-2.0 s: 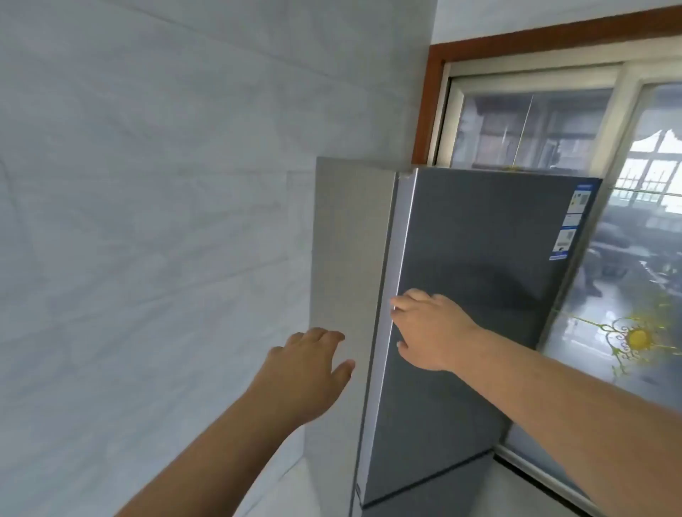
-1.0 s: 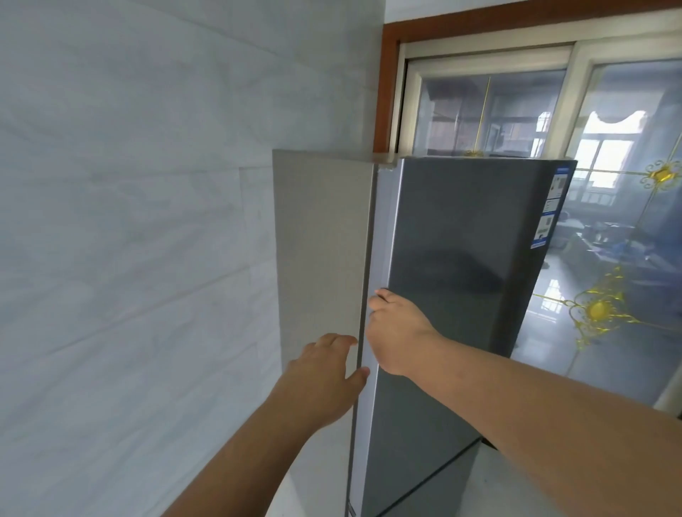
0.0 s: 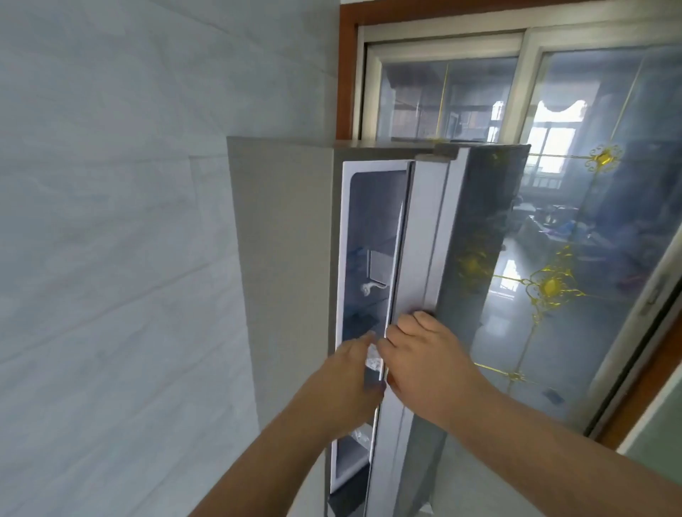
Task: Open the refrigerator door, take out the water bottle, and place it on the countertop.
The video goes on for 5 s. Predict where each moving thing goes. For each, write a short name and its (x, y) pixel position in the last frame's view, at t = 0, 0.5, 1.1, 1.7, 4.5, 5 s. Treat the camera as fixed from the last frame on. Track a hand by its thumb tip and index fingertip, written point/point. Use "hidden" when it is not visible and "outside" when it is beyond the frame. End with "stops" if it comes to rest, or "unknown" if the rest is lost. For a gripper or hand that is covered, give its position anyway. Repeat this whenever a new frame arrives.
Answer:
gray upper refrigerator door: (442, 309) (562, 349) (592, 319) (560, 314) stops
water bottle with blue label: hidden (336, 343) (336, 343) (336, 343) (349, 348) (380, 360)
left hand: (385, 382)/(375, 343) (516, 447)/(524, 393) (610, 417)/(642, 390) (678, 404)/outside (358, 365)/(335, 349) (389, 378)/(361, 349)
right hand: (398, 374)/(395, 354) (565, 395)/(571, 398) (662, 437)/(656, 401) outside (366, 353)/(362, 347) (375, 363)/(376, 360)

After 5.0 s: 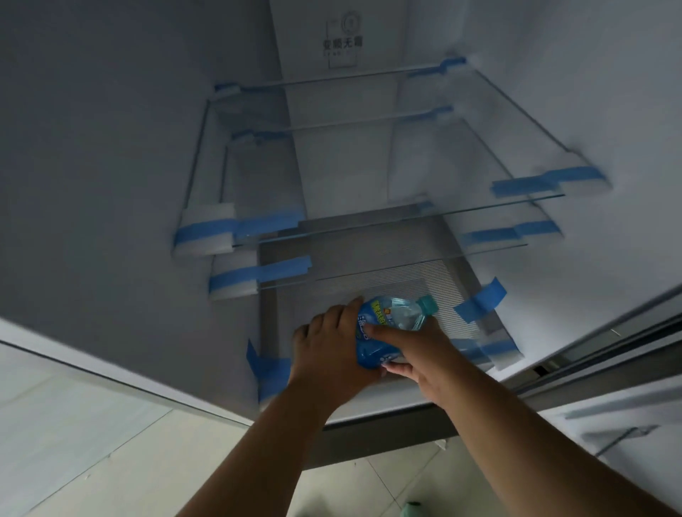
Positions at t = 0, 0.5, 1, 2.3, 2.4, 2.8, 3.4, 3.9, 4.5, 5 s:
water bottle with blue label: (380, 328) (413, 332) (421, 343) outside outside hidden hidden hidden hidden hidden
left hand: (386, 365)/(357, 289) (430, 382)/(384, 293) (439, 433)/(397, 251) outside/(505, 384) outside/(608, 502) unknown
right hand: (365, 331)/(383, 316) (388, 349)/(425, 298) (460, 336)/(385, 337) outside/(469, 487) outside unknown

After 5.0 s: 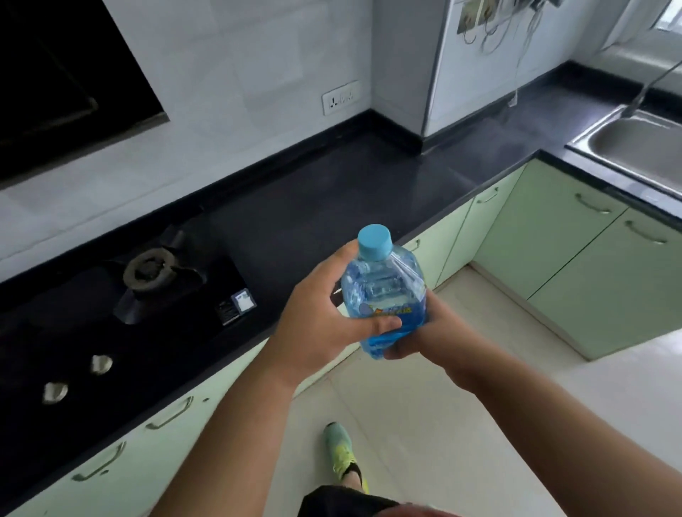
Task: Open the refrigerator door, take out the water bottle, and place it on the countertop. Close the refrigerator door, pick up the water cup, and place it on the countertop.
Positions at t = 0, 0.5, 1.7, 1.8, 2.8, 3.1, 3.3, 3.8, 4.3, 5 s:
water bottle with blue label: (383, 294) (367, 191) (350, 170) (354, 170) (354, 165) (354, 158) (358, 150) (358, 150) hidden hidden
left hand: (397, 321)/(372, 250) (374, 197)/(360, 144) (357, 172)/(339, 148) (358, 173)/(342, 148) (356, 174)/(338, 151) (351, 166)/(325, 148) (339, 152)/(320, 149) (313, 276)/(285, 286) outside unknown
right hand: (388, 362)/(385, 297) (369, 249)/(373, 206) (357, 198)/(351, 183) (358, 200)/(352, 184) (357, 181)/(358, 182) (366, 167)/(361, 151) (355, 155)/(346, 142) (322, 224)/(290, 224) outside unknown

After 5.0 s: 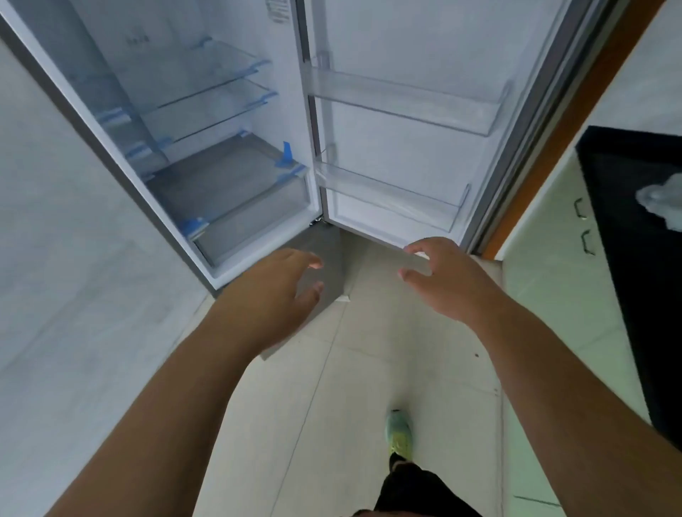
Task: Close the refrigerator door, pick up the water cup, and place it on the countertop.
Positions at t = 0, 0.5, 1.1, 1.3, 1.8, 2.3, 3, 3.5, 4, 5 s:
gray upper refrigerator door: (416, 112) (416, 112) (416, 112) (422, 29) (420, 39) (308, 18) outside (150, 8) (163, 6) (271, 58)
left hand: (322, 283)/(322, 258) (390, 129)/(395, 91) (464, 131)/(453, 105) (456, 148)/(439, 118) (394, 145)/(379, 140) (240, 121)/(253, 127) (147, 121)/(90, 108) (78, 105)/(55, 109) (56, 92)/(34, 92) (358, 165)/(366, 151)
right hand: (402, 268)/(404, 246) (429, 131)/(433, 113) (543, 44)/(571, 24) (549, 21)/outside outside (319, 34)/outside (149, 42)/(143, 5) (155, 77)/(129, 11) (137, 82)/(121, 30) (447, 184)/(457, 180)

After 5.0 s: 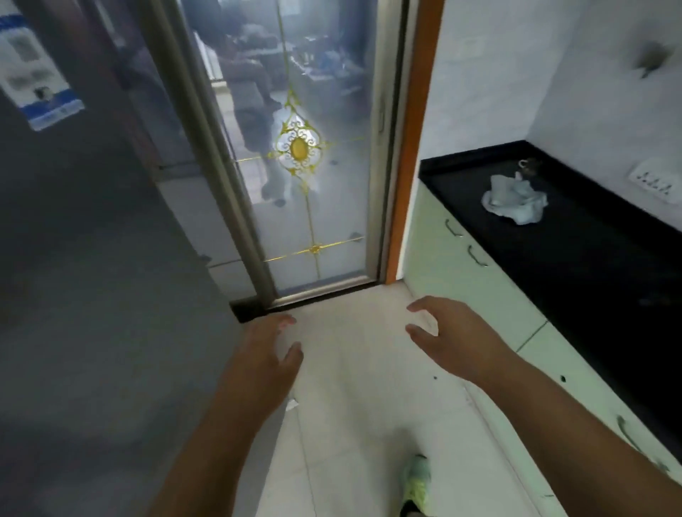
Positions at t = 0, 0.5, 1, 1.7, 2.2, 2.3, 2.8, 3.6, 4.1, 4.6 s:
small clear glass cup with handle: (529, 167) (529, 167) (529, 167) (529, 167) (529, 167) (529, 167) (529, 167) (529, 154) (526, 146) (540, 133)
left hand: (294, 345)/(293, 321) (424, 279)/(429, 266) (458, 228)/(464, 222) (463, 162)/(469, 160) (489, 148)/(495, 148) (495, 150)/(502, 149) (516, 164)/(521, 155) (522, 155)/(520, 163) (518, 144)/(508, 148) (531, 128)/(525, 136)
right hand: (408, 325)/(408, 308) (501, 273)/(501, 267) (528, 235)/(528, 233) (514, 181)/(512, 187) (523, 160)/(523, 165) (521, 162)/(524, 166) (521, 175)/(532, 174) (516, 176)/(529, 173) (512, 154)/(528, 145) (523, 141)/(544, 132)

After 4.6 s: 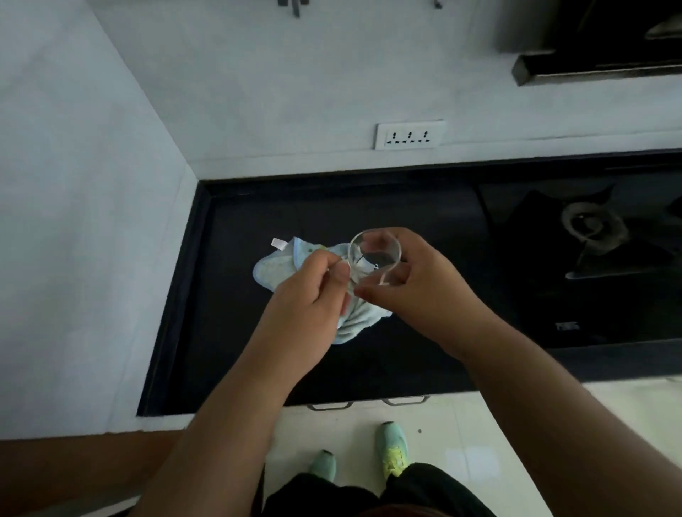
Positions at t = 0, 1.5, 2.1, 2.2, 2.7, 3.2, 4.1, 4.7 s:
small clear glass cup with handle: (373, 259) hidden hidden hidden hidden hidden outside outside
left hand: (345, 262)/(351, 284) outside unknown

